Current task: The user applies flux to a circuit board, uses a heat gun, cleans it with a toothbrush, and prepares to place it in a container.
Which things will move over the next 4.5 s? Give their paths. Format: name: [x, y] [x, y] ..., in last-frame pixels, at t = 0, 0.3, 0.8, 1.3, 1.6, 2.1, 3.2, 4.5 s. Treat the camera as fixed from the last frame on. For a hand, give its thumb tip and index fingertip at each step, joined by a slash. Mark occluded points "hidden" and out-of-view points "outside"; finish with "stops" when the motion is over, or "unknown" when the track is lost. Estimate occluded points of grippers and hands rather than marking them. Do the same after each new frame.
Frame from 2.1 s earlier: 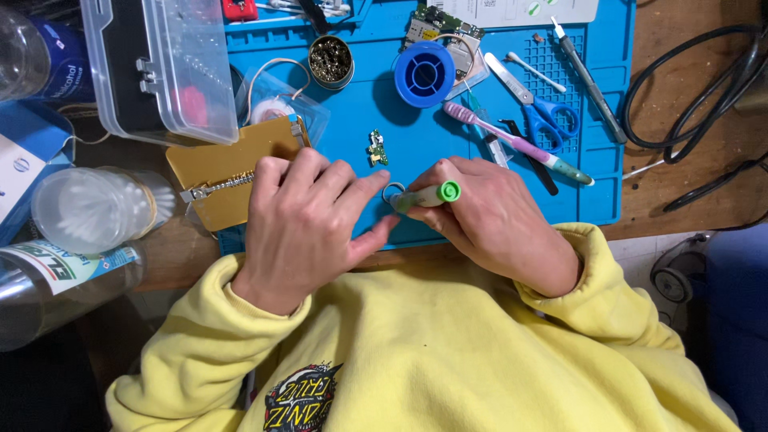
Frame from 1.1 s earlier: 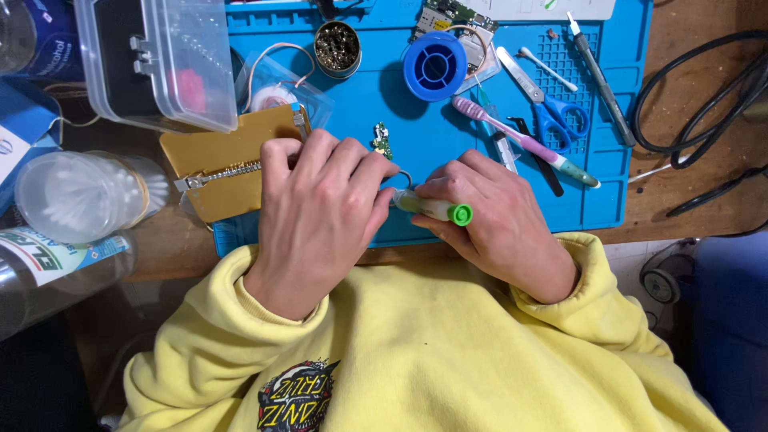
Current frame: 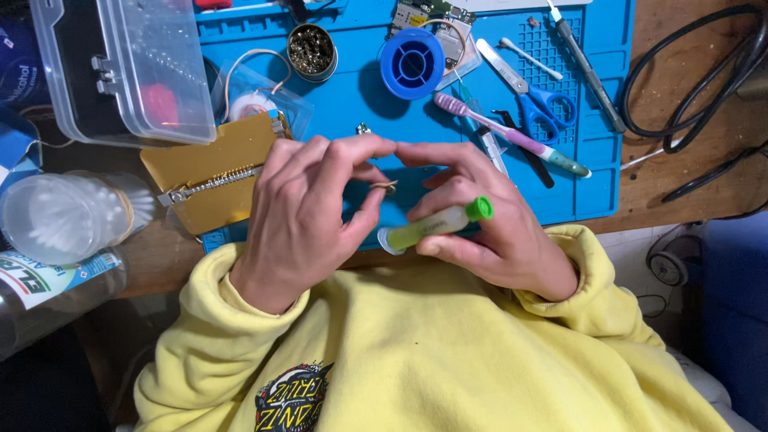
flux syringe with green cap: [434, 224] [445, 202] [436, 205] [459, 188] [468, 185] [428, 196] [452, 200] [481, 173]
tan rubber band: [384, 185] [387, 193] [388, 189] [397, 191] [407, 200] [391, 194] [394, 193] [412, 224]
left hand: [376, 178]/[388, 147] [386, 189]/[380, 159] [377, 181]/[379, 148] [387, 181]/[389, 159] [398, 215]/[395, 177] [384, 205]/[366, 185] [391, 197]/[359, 175] [379, 223]/[344, 185]
right hand: [424, 245]/[412, 219] [430, 222]/[425, 191] [416, 226]/[427, 195] [434, 202]/[449, 183] [441, 194]/[457, 178] [402, 204]/[412, 179] [434, 214]/[426, 199] [451, 208]/[464, 183]

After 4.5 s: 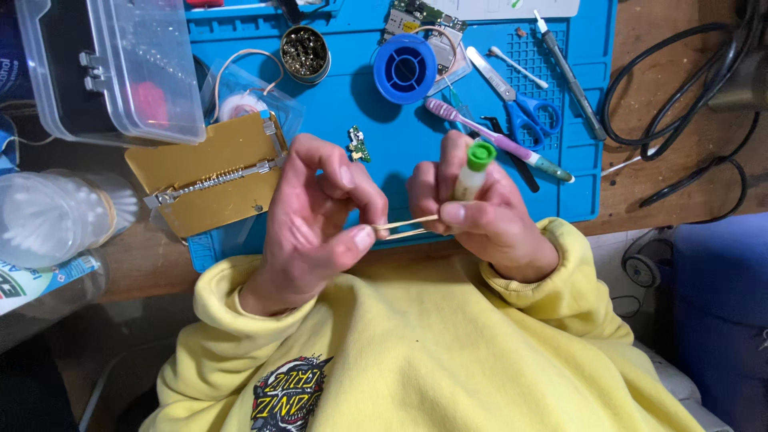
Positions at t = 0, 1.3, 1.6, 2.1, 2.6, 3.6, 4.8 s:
flux syringe with green cap: [472, 178] [477, 178] [487, 170] [467, 189] [478, 170] [449, 175] [482, 211]
tan rubber band: [406, 227] [421, 200] [428, 204] [418, 198] [427, 200] hidden [415, 196]
left hand: [373, 226]/[339, 188] [414, 202]/[386, 185] [421, 215]/[399, 186] [403, 199]/[381, 173] [418, 209]/[393, 190] [405, 216]/[373, 186] [397, 203]/[378, 174]
right hand: [443, 211]/[456, 187] [430, 211]/[459, 175] [444, 199]/[474, 170] [468, 214]/[441, 195] [461, 200]/[468, 170] [403, 203]/[463, 185] [477, 232]/[478, 191]

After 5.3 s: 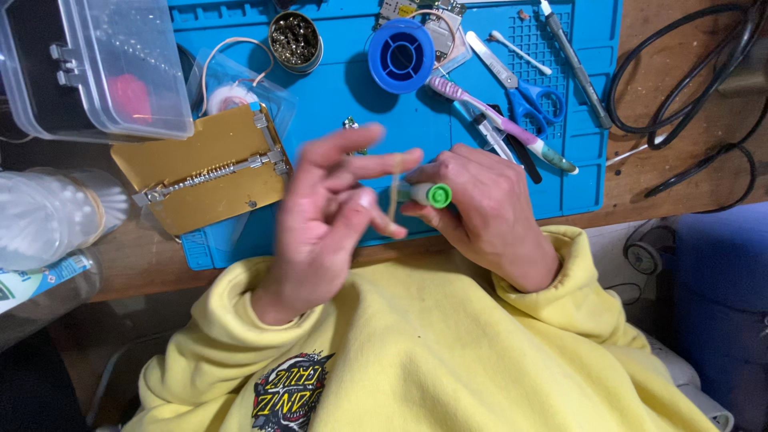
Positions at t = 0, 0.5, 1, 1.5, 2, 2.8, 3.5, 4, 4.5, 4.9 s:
flux syringe with green cap: [426, 193] [432, 201] [389, 199] [381, 209] [384, 212] [391, 213] stops
tan rubber band: [395, 192] [394, 190] [369, 195] [368, 208] [380, 214] [393, 205] [401, 216] stops
left hand: [374, 192]/[371, 136] [388, 206]/[347, 100] [349, 204]/[297, 102] [349, 219]/[266, 136] [375, 235]/[271, 150] [395, 232]/[355, 156] [405, 215]/[402, 200] [407, 210]/[402, 190] [410, 211]/[405, 192] [414, 220]/[407, 194]
right hand: [409, 208]/[419, 195] [418, 217]/[419, 182] [372, 208]/[397, 195] [368, 208]/[397, 201] [370, 203]/[398, 202] [371, 202]/[389, 202] [395, 190]/[401, 197] [387, 201]/[399, 190] [392, 201]/[400, 186] [387, 190]/[402, 185]

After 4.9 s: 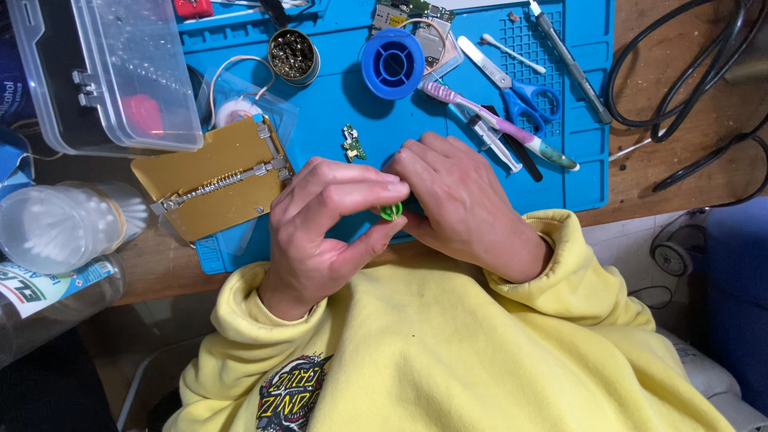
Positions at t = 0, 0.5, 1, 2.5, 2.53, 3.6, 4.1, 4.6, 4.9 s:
flux syringe with green cap: [390, 210] [368, 198] [368, 187] [383, 201] [384, 201] [358, 214] [365, 213] stops
tan rubber band: [391, 211] [370, 195] [364, 186] [374, 201] [376, 201] [360, 214] [368, 214] stops
small green circuit board: [352, 143] [352, 143] [352, 143] [352, 143] [352, 143] [350, 138] [374, 151] [397, 168] [399, 171]
pink and green toothbrush: [499, 124] [499, 124] [499, 124] [499, 124] [499, 124] [499, 124] [524, 126] [515, 125] [515, 125]
left hand: [405, 216]/[397, 191] [367, 207]/[341, 181] [321, 199]/[290, 174] [368, 217]/[355, 196] [371, 216]/[358, 197] [370, 218]/[349, 211] [370, 217]/[348, 193] [373, 215]/[350, 186] [376, 213]/[365, 193]
right hand: [384, 189]/[397, 185] [367, 222]/[386, 186] [411, 216]/[404, 169] [390, 212]/[391, 180] [390, 212]/[391, 181] [338, 157]/[356, 119] [378, 147]/[392, 140] [413, 146]/[423, 152] [410, 147]/[424, 153]

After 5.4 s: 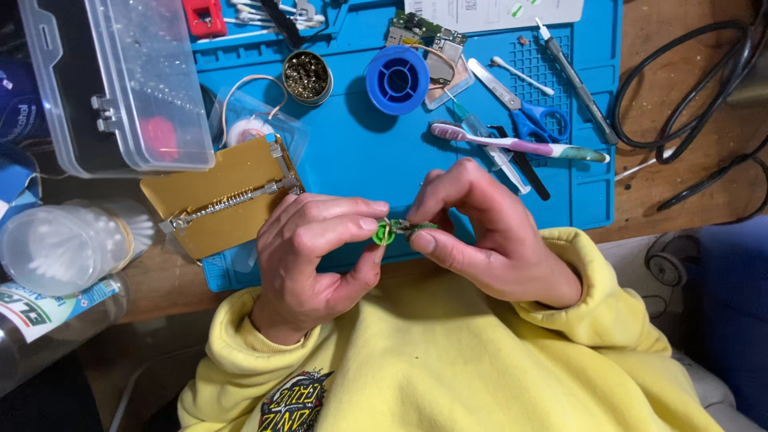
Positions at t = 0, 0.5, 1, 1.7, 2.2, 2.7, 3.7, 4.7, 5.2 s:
flux syringe with green cap: [382, 230] [368, 227] [368, 232] [372, 232] [381, 231] [363, 240] [365, 256] [401, 201] [397, 203]
tan rubber band: [385, 230] [376, 234] [367, 238] [375, 232] hidden hidden hidden [354, 221] hidden
small green circuit board: [410, 227] [402, 242] [380, 262] [397, 246] [396, 258] [376, 270] [366, 271] [408, 209] [400, 211]
left hand: [382, 237]/[368, 225] [372, 248]/[367, 235] [364, 239]/[347, 238] [369, 235]/[362, 215] [368, 242]/[371, 226] [361, 259]/[359, 251] [346, 271]/[313, 290] [340, 227]/[323, 210] [369, 235]/[371, 212]
right hand: [422, 239]/[423, 221] [426, 257]/[425, 240] [395, 277]/[397, 273] [419, 260]/[426, 260] [414, 271]/[415, 266] [387, 285]/[387, 277] [392, 282]/[373, 275] [413, 222]/[421, 223] [404, 253]/[415, 223]

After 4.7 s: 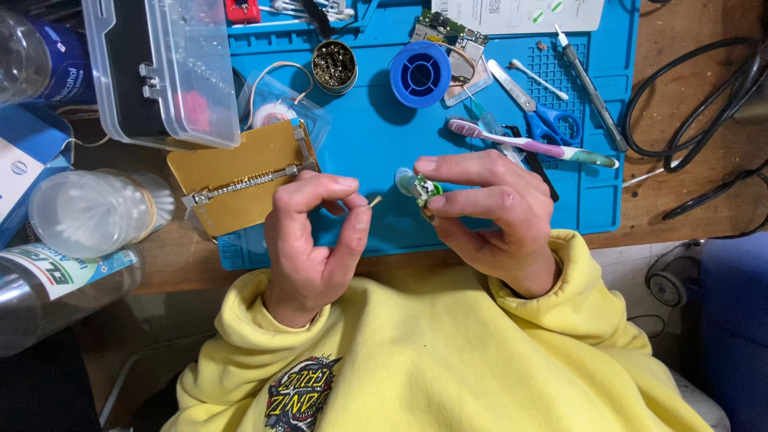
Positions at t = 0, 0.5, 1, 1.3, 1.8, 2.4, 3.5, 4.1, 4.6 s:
tan rubber band: [373, 202] hidden hidden hidden hidden [426, 268] [473, 283] [439, 256] [439, 281]
small green circuit board: [425, 194] [417, 195] [418, 185] [422, 187] [399, 166] stops
left hand: [360, 207]/[345, 189] [387, 216]/[391, 193] [392, 215]/[399, 196] [393, 215]/[403, 195] [392, 217]/[397, 196] [403, 278]/[403, 268] [397, 337]/[438, 349] [431, 276]/[424, 263] [434, 275]/[441, 256]
right hand: [429, 206]/[438, 206] [420, 233]/[433, 205] [419, 221]/[438, 199] [431, 208]/[448, 201] [440, 215]/[460, 206] [425, 274]/[420, 254] [566, 226]/[538, 259] [438, 283]/[435, 278] [442, 294]/[438, 296]

